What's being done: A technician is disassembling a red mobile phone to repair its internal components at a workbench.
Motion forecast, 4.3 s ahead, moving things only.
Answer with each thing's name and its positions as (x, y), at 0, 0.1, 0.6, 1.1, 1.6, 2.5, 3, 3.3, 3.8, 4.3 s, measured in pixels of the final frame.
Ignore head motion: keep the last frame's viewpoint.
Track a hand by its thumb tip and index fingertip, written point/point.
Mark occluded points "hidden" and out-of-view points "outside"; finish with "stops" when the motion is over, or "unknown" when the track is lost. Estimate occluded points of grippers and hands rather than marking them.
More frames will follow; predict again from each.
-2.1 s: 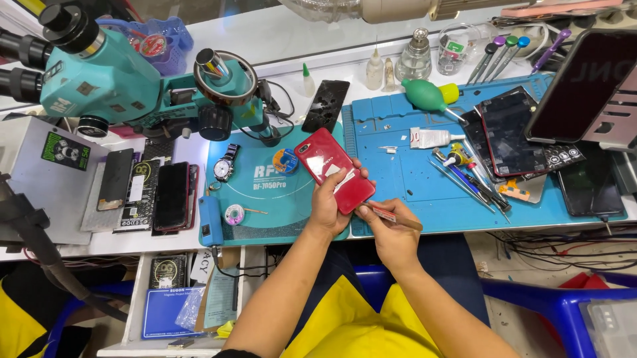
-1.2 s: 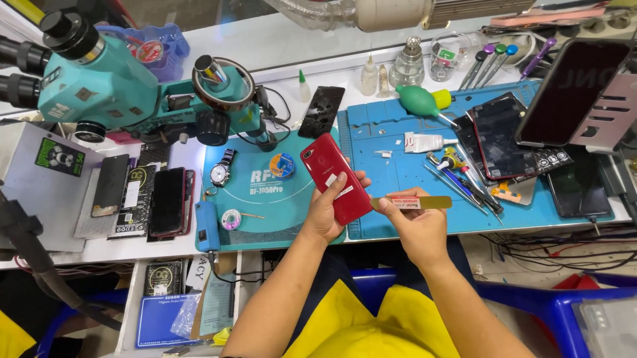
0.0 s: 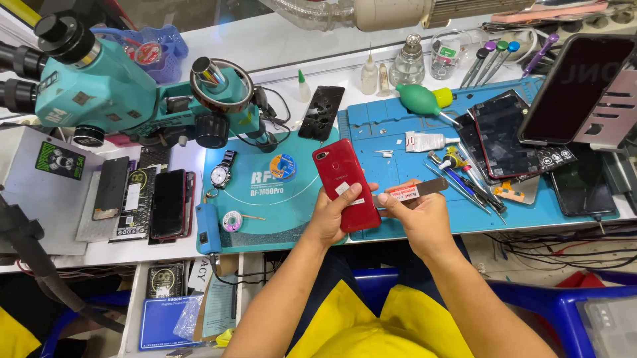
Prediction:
red mobile phone body: (346, 186) (347, 185) (344, 186) (349, 186) (357, 191) (375, 210) (396, 190) (405, 190) (402, 189) (410, 195)
phone back cover, red outside and grey inside: (346, 186) (347, 185) (344, 186) (349, 186) (357, 191) (375, 210) (394, 193) (402, 193) (399, 192) (408, 198)
flat metal pry tool with label: (411, 191) (410, 191) (400, 208) (408, 185) (417, 171) (460, 154) (475, 188) (483, 193) (480, 197) (476, 209)
left hand: (360, 186)/(358, 173) (360, 185)/(358, 172) (358, 184)/(357, 172) (363, 187)/(360, 175) (373, 193)/(368, 182) (391, 208)/(389, 206) (412, 206)/(395, 171) (431, 204)/(398, 174) (425, 205)/(394, 178) (435, 210)/(400, 189)
right hand: (378, 194)/(385, 194) (376, 194)/(385, 194) (372, 201)/(376, 202) (376, 184)/(387, 185) (381, 174)/(390, 176) (414, 159)/(423, 158) (431, 188)/(437, 187) (436, 191)/(443, 190) (437, 191)/(446, 192) (432, 197)/(440, 201)

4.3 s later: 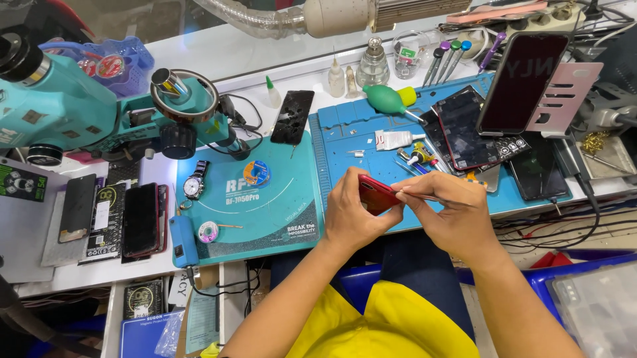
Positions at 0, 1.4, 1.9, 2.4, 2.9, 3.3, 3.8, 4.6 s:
red mobile phone body: (378, 192) (388, 203) (381, 211) (376, 205) (386, 189) (383, 187) (370, 207) (303, 181)
phone back cover, red outside and grey inside: (376, 195) (386, 209) (378, 217) (368, 209) (360, 217) (347, 217) (366, 208) (300, 181)
flat metal pry tool with label: (438, 201) (443, 191) (456, 249) (437, 236) (456, 220) (455, 219) (418, 228) (363, 197)
left hand: (403, 205)/(369, 186) (382, 229)/(376, 234) (376, 202)/(396, 209) (385, 204)/(377, 200) (370, 219)/(374, 198) (326, 197)/(361, 189) (367, 208)/(362, 185) (261, 187)/(295, 157)
right hand: (397, 192)/(404, 196) (415, 192)/(413, 190) (428, 233)/(424, 232) (421, 227)/(406, 211) (436, 207)/(427, 213) (434, 204)/(416, 212) (402, 219)/(392, 211) (333, 207)/(345, 198)

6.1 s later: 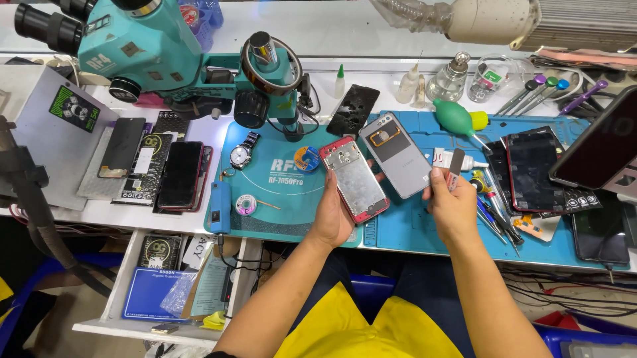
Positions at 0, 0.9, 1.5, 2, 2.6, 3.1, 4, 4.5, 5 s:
red mobile phone body: (353, 180) (350, 179) (355, 184) (358, 186) stops
phone back cover, red outside and grey inside: (396, 155) (394, 142) stops
flat metal pry tool with label: (453, 174) (443, 172) (463, 208) (458, 215) (401, 240) (404, 245) (472, 223) stops
left hand: (330, 169)/(347, 152) (331, 171)/(343, 151) (361, 186)/(356, 159) (364, 189)/(355, 160) (380, 200)/(346, 157) (381, 201)/(348, 157) (371, 193)/(360, 162) (364, 195)/(364, 172) (368, 194)/(361, 165)
right hand: (435, 172)/(423, 180) (430, 165)/(426, 158) (460, 218)/(466, 198) (453, 221)/(460, 207) (387, 230)/(386, 215) (385, 236)/(389, 215) unknown

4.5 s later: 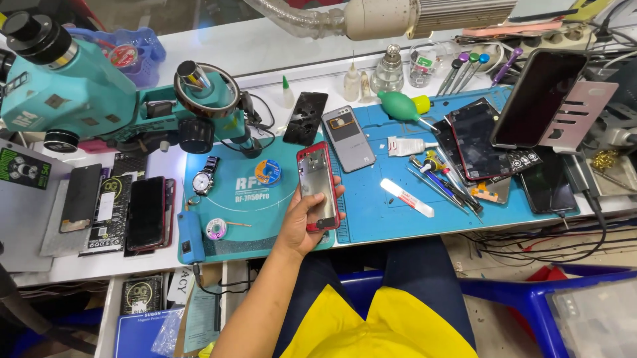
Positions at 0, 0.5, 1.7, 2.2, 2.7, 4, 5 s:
red mobile phone body: (317, 187) (319, 186) (328, 194) (331, 194) (328, 193) (311, 191) (313, 192)
left hand: (323, 195)/(319, 172) (324, 193)/(314, 167) (346, 210)/(313, 166) (337, 202)/(318, 167) (336, 202)/(315, 166) (320, 197)/(304, 166) (301, 193)/(319, 172)

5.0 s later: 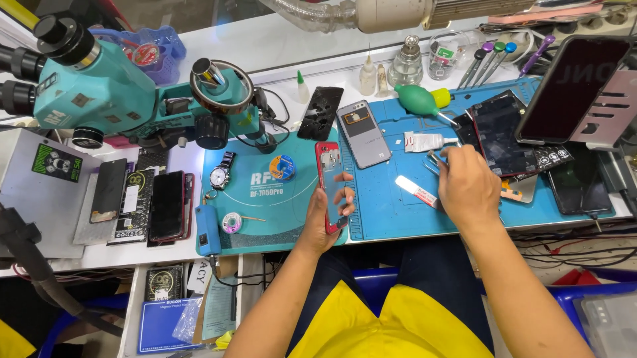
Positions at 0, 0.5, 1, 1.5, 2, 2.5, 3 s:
red mobile phone body: (331, 187) (330, 191) (340, 171) (338, 171) stops
flat metal pry tool with label: (420, 194) (434, 203) (442, 177) (424, 196) (411, 192) (403, 182) (391, 210)
left hand: (319, 188)/(337, 167) (294, 177)/(350, 185) (347, 174)/(339, 161) (366, 179)/(329, 165) (367, 178)/(326, 164) (371, 177)/(332, 163) (362, 176)/(324, 163)
right hand: (445, 164)/(446, 159) (442, 206)/(435, 203) (438, 188)/(437, 188) (390, 194)/(397, 192) (383, 195)/(392, 197) (385, 195)/(394, 203) (377, 199)/(378, 194)

